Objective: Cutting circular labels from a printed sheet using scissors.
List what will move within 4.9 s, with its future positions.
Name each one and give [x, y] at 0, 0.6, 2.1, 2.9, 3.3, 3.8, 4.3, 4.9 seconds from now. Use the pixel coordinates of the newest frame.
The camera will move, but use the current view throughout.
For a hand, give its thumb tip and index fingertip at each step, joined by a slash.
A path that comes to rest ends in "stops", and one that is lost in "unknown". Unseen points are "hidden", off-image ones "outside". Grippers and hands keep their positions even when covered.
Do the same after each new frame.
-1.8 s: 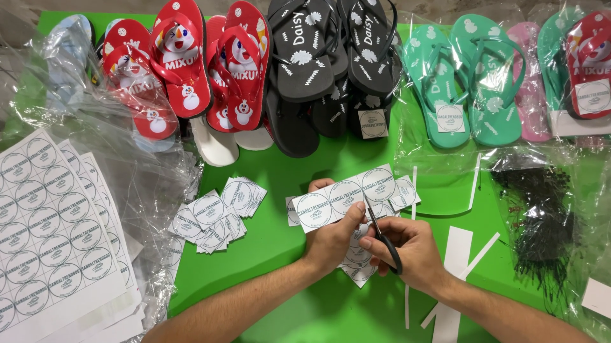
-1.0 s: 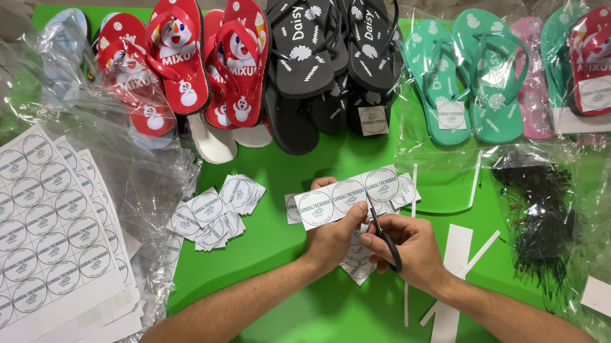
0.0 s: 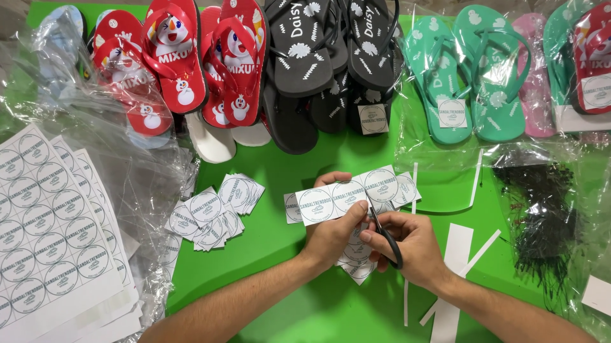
strip of printed circular labels: [347, 195] [346, 195] [350, 199] [352, 202] [354, 204] stops
left hand: [364, 204]/[348, 181] [364, 206]/[347, 181] [368, 211]/[352, 184] [371, 213]/[353, 186] [370, 214]/[354, 187] [370, 216]/[355, 189] stops

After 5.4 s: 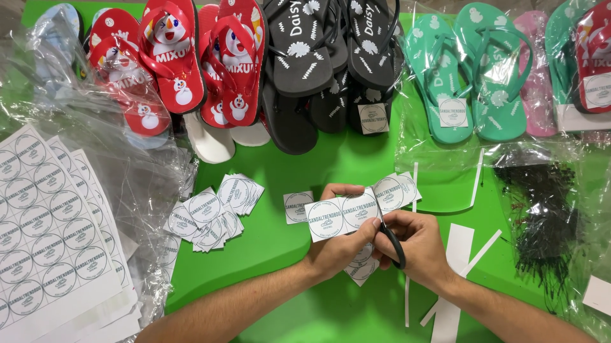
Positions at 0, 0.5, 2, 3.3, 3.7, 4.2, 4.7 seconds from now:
black-handled scissors: [385, 228] [396, 223] [394, 224] [386, 244] stops
strip of printed circular labels: [357, 210] [340, 213] [346, 181] [348, 178] [353, 182] stops
left hand: [375, 222]/[359, 194] [374, 220]/[357, 190] [337, 192]/[350, 202] [339, 192]/[347, 213] [344, 192]/[347, 215] stops
right hand: [369, 232]/[369, 233] [373, 229]/[378, 223] [371, 230]/[378, 221] [363, 253]/[375, 257] [363, 253]/[373, 254] [362, 253]/[374, 253] [363, 251]/[377, 252]

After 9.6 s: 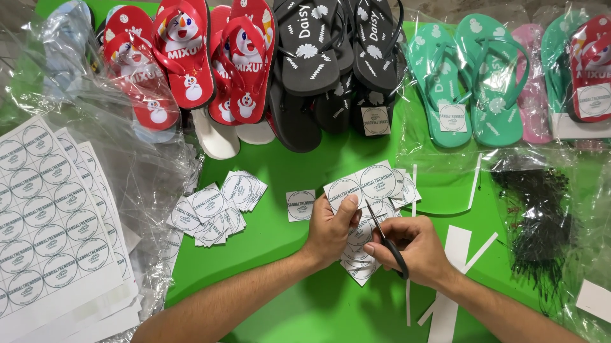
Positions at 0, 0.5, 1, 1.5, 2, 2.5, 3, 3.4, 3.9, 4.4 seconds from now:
left hand: [356, 195]/[354, 217] [356, 196]/[353, 219] [358, 199]/[356, 223] [358, 199]/[356, 223] [359, 200]/[354, 226] [359, 201]/[355, 226] [361, 204]/[357, 227] stops

